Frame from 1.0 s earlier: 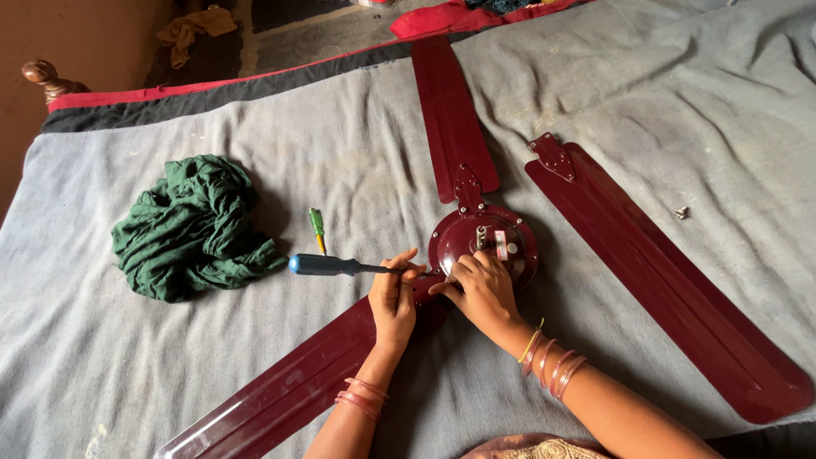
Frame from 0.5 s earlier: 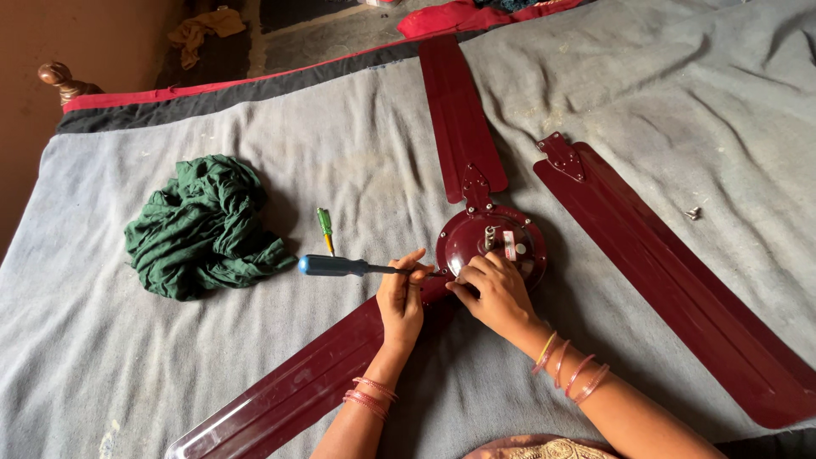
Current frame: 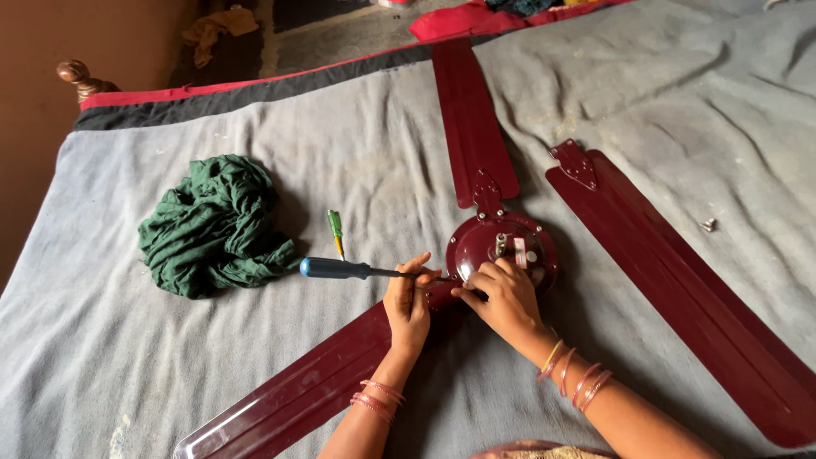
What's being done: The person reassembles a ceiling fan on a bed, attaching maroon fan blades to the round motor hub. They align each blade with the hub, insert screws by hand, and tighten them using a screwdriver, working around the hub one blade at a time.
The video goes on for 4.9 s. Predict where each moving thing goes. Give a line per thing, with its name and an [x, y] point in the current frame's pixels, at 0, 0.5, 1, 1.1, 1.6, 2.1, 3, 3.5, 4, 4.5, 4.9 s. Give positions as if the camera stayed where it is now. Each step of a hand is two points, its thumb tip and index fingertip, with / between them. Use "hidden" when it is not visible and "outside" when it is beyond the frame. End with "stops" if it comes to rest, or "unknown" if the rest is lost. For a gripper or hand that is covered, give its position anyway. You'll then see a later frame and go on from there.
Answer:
blue-handled screwdriver: [367, 270] [357, 267] [281, 255] [276, 259] [317, 250] [382, 262] [411, 247] [462, 229] [468, 221] [485, 223] [482, 230]
left hand: [423, 276]/[426, 256] [415, 272]/[415, 254] [343, 256]/[345, 241] [332, 257]/[335, 242] [373, 259]/[377, 245] [431, 278]/[433, 250] [448, 280]/[453, 259] [464, 275]/[463, 262] [468, 283]/[469, 272] [472, 283]/[476, 281] [475, 292]/[472, 285]
right hand: [453, 291]/[471, 289] [462, 296]/[474, 290] [456, 303]/[475, 293] [460, 307]/[465, 283] [461, 301]/[464, 285] [483, 275]/[486, 267] [492, 258]/[484, 253] [462, 254]/[453, 240] [460, 252]/[461, 243] [471, 205]/[473, 150] [475, 194]/[461, 186]

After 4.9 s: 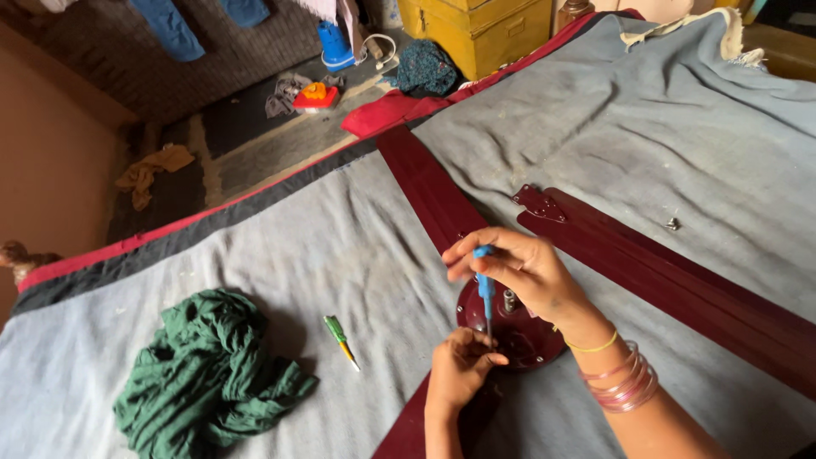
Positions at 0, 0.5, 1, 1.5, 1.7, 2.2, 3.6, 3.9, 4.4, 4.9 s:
blue-handled screwdriver: [486, 291] [481, 312] [466, 311] [485, 310] [479, 314] [463, 323] [445, 310] [483, 280] [472, 325] [450, 320]
right hand: [478, 261]/[461, 257] [466, 291]/[476, 263] [478, 301]/[451, 268] [493, 304]/[470, 273] [480, 309]/[463, 273] [465, 339]/[456, 305] [417, 315]/[404, 326] [463, 227]/[455, 212] [455, 337]/[405, 320] [459, 345]/[425, 384]

